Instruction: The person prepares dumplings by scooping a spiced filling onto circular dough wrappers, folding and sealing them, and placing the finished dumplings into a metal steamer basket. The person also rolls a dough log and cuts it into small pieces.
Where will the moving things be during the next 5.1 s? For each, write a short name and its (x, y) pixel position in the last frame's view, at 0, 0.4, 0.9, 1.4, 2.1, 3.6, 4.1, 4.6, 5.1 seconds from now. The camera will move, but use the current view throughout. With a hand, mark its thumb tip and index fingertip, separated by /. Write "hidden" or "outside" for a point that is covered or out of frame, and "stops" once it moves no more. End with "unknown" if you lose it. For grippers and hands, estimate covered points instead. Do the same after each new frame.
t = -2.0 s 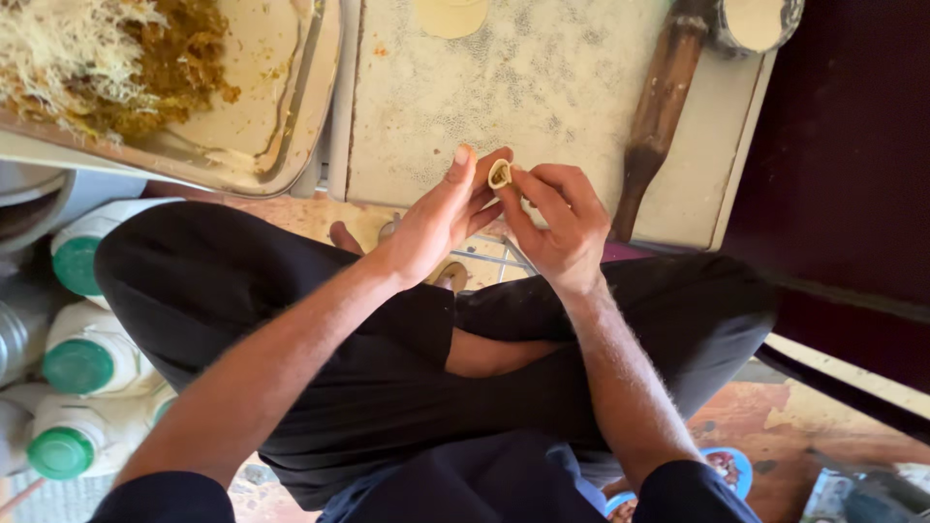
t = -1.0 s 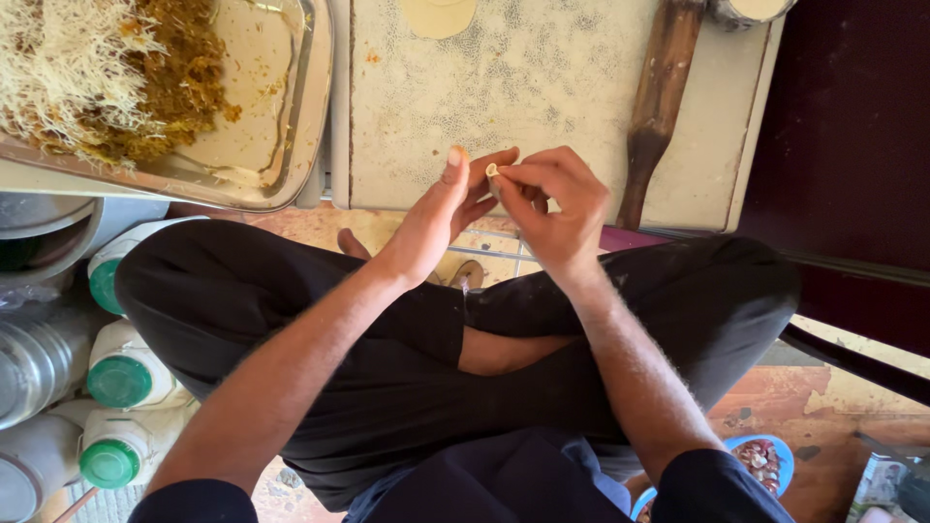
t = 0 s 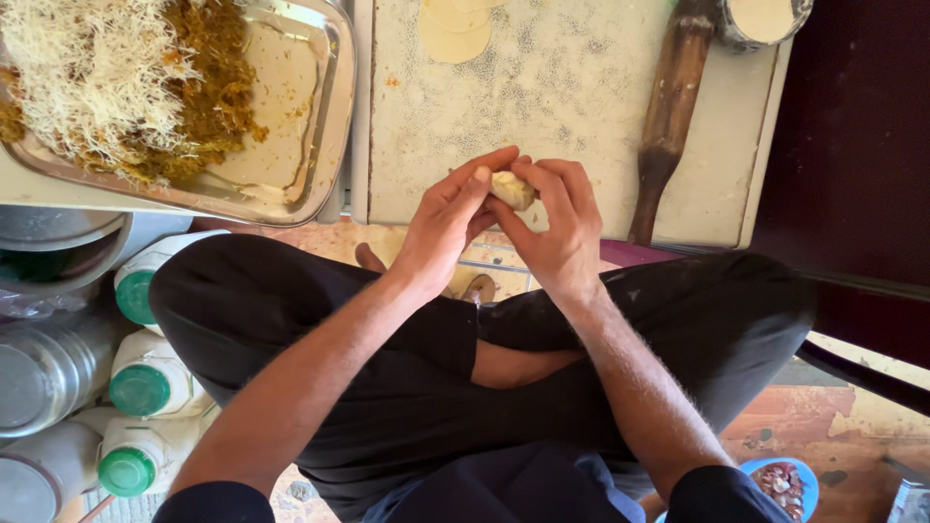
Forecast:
pleated dumpling: (510, 189) (512, 199) outside outside outside stops
dumpling dough wrapper: hidden outside outside outside outside outside (465, 5) (485, 30) (504, 61)
left hand: (479, 171)/(511, 156) (496, 182)/(521, 167) (434, 122)/(476, 110) (421, 95)/(460, 78) (379, 82)/(410, 62) (389, 95)/(411, 74) (388, 94)/(412, 72) (398, 100)/(417, 80) (448, 117)/(437, 73)
right hand: (496, 197)/(520, 163) (498, 212)/(513, 180) outside outside outside outside outside outside (554, 36)/(548, 31)

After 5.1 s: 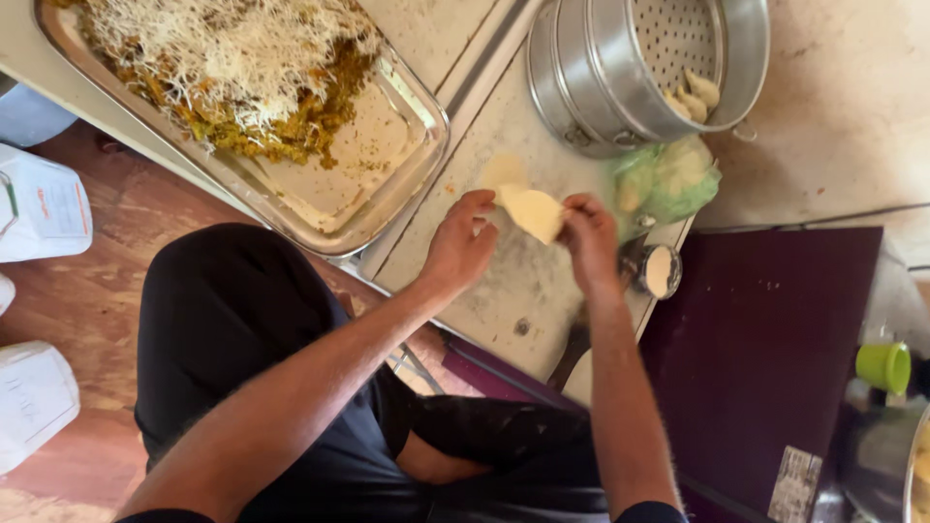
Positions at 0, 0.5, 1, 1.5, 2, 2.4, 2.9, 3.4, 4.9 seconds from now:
dumpling dough wrapper: (532, 212) (516, 213) (519, 231) (579, 246) (511, 249) (491, 196) (437, 148) (277, 65) (345, 121)
pinch of spiced filling: hidden hidden hidden hidden hidden hidden hidden (329, 159) (356, 116)
left hand: (487, 229)/(490, 196) (488, 230)/(491, 197) (490, 230)/(492, 202) (497, 234)/(496, 221) (503, 217)/(524, 231) (484, 189)/(501, 182) (435, 136)/(460, 126) (282, 70)/(285, 36) (365, 122)/(377, 105)
right hand: (564, 215)/(560, 209) (528, 213)/(533, 193) (536, 223)/(542, 216) (596, 247)/(594, 236) (518, 275)/(516, 272) (485, 254)/(489, 234) (321, 185)/(298, 147) (349, 201)/(324, 176) (377, 125)/(366, 102)

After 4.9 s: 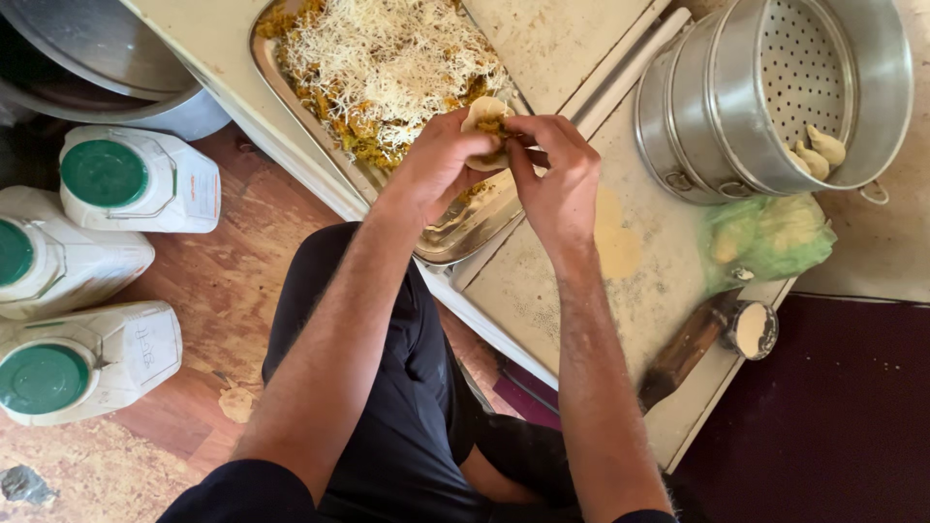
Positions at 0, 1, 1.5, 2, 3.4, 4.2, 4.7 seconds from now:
dumpling dough wrapper: (487, 134) (484, 126) (593, 278) (606, 352) (601, 351) (599, 356) (604, 349)
pinch of spiced filling: (491, 129) (483, 131) (589, 281) (605, 353) stops
left hand: (498, 137)/(508, 121) (486, 113)/(494, 102) (589, 272)/(597, 263) (613, 369)/(620, 345) (593, 356)/(609, 343) (590, 358)/(614, 339) (610, 343)/(610, 327)
right hand: (511, 141)/(507, 119) (520, 178)/(518, 152) (620, 309)/(625, 298) (613, 364)/(627, 352) (607, 371)/(628, 365) stops

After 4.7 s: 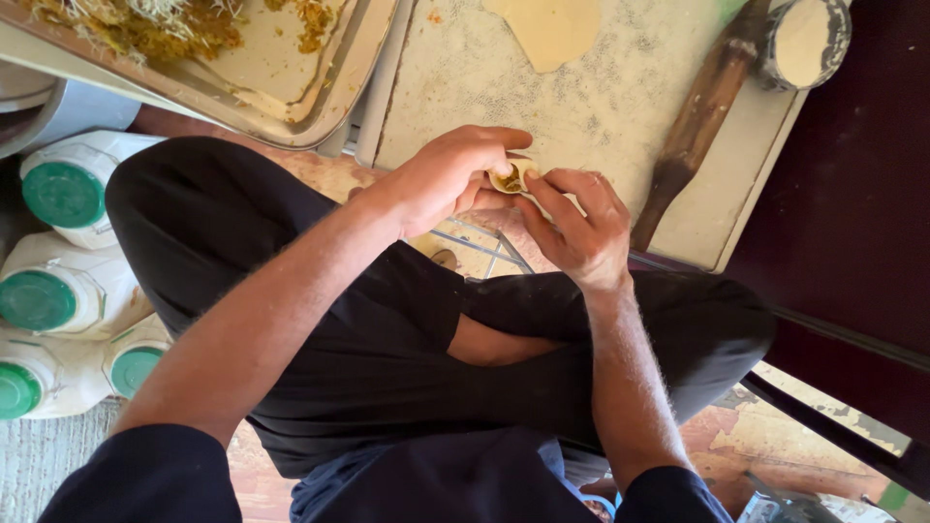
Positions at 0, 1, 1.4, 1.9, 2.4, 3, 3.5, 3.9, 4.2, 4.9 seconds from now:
dumpling dough wrapper: (510, 176) (532, 153) (542, 154) (550, 157) (546, 157) (542, 154) (542, 162) (541, 160) (540, 173) outside
pinch of spiced filling: (509, 177) (534, 154) (544, 152) (552, 150) hidden hidden hidden hidden hidden hidden
left hand: (506, 164)/(530, 142) (511, 144)/(539, 136) (515, 150)/(545, 136) (531, 155)/(561, 137) (520, 151)/(559, 146) (529, 151)/(556, 139) (530, 157)/(562, 166) (514, 133)/(551, 129) (530, 140)/(561, 132) (460, 76)/(500, 68)
right hand: (523, 194)/(531, 179) (544, 175)/(560, 161) (554, 165)/(567, 156) (556, 166)/(568, 158) (547, 167)/(562, 158) (548, 163)/(560, 146) (548, 163)/(554, 148) (529, 179)/(565, 135) (525, 187)/(555, 151) (705, 24)/outside

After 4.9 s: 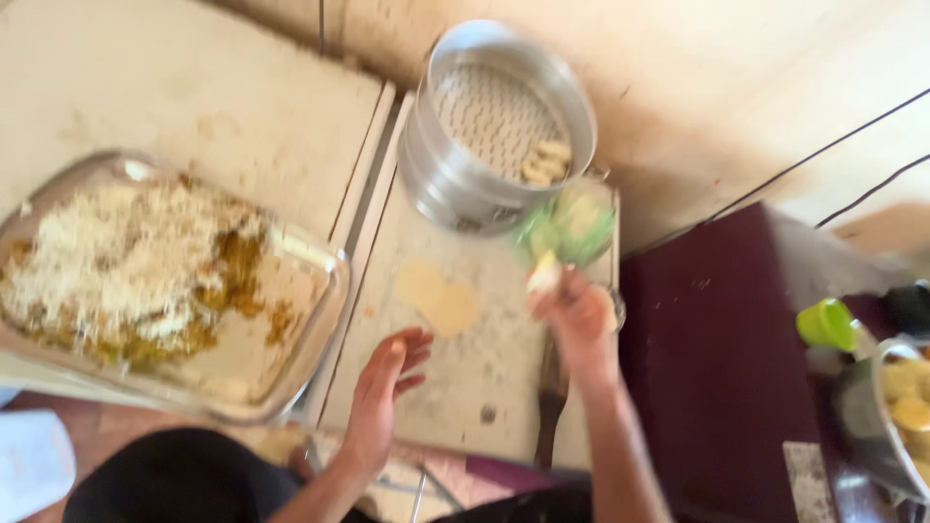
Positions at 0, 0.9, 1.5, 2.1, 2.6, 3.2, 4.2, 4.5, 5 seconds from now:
dumpling dough wrapper: (545, 279) (549, 128) stops
round dough wrapper: (452, 308) (452, 308) (433, 318) (435, 322) (419, 349) (435, 355) (508, 359) (492, 364) (409, 378)
round dough wrapper: hidden hidden hidden hidden hidden hidden (444, 348) (417, 342) (381, 366)
left hand: (398, 340)/(421, 325) (391, 301)/(408, 291) (354, 313)/(377, 297) (360, 323)/(381, 310) (406, 326)/(441, 337) (431, 360)/(452, 344) (424, 364)/(438, 340) (406, 339)/(383, 328) (410, 359)/(423, 342)
right hand: (538, 294)/(537, 273) (577, 99)/(569, 81) (436, 310)/(435, 295) (455, 306)/(458, 300) (425, 371)/(428, 349) (452, 377)/(454, 352) (524, 350)/(520, 342) (502, 355)/(504, 347) (441, 393)/(433, 389)

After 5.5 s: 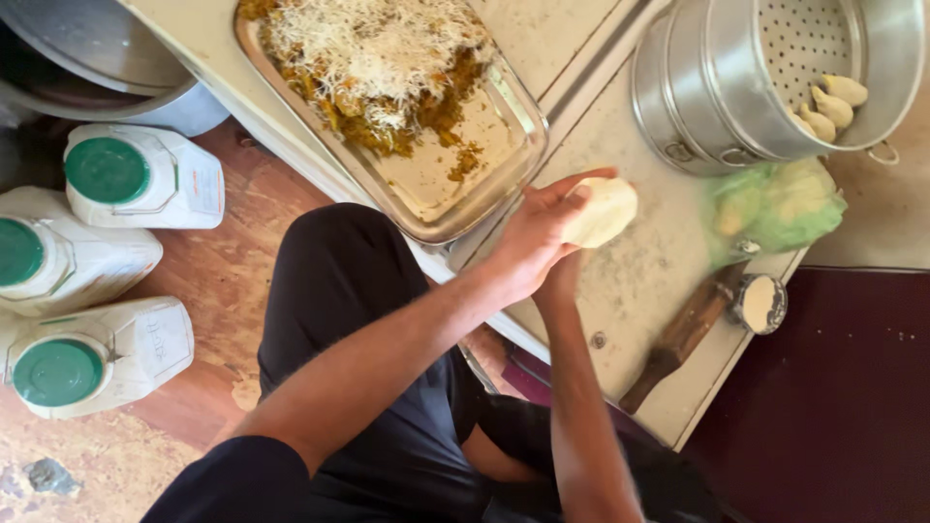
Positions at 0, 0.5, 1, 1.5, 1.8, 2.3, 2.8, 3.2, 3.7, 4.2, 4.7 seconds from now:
round dough wrapper: (599, 211) (468, 69) (444, 59) (449, 70) (438, 71) (452, 102) (420, 58) (411, 60) (413, 59) (425, 66) (452, 97)
pinch of spiced filling: hidden hidden hidden (457, 160) (448, 159) (445, 102) (414, 61) (406, 63) (407, 63) (420, 69) (446, 100)
left hand: (586, 187)/(610, 175) (459, 76)/(470, 50) (400, 43)/(421, 39) (419, 53)/(437, 49) (407, 50)/(428, 39) (433, 75)/(458, 75) (392, 42)/(411, 39) (376, 39)/(397, 29) (381, 39)/(400, 32) (398, 45)/(414, 42) (427, 66)/(456, 70)
right hand: (532, 222)/(557, 194) (456, 128)/(456, 107) (438, 138)/(440, 116) (454, 179)/(448, 137) (459, 178)/(449, 162) (473, 114)/(461, 85) (515, 80)/(507, 68) (432, 152)/(429, 133) (463, 114)/(458, 104) (450, 182)/(442, 166) (504, 101)/(498, 75)

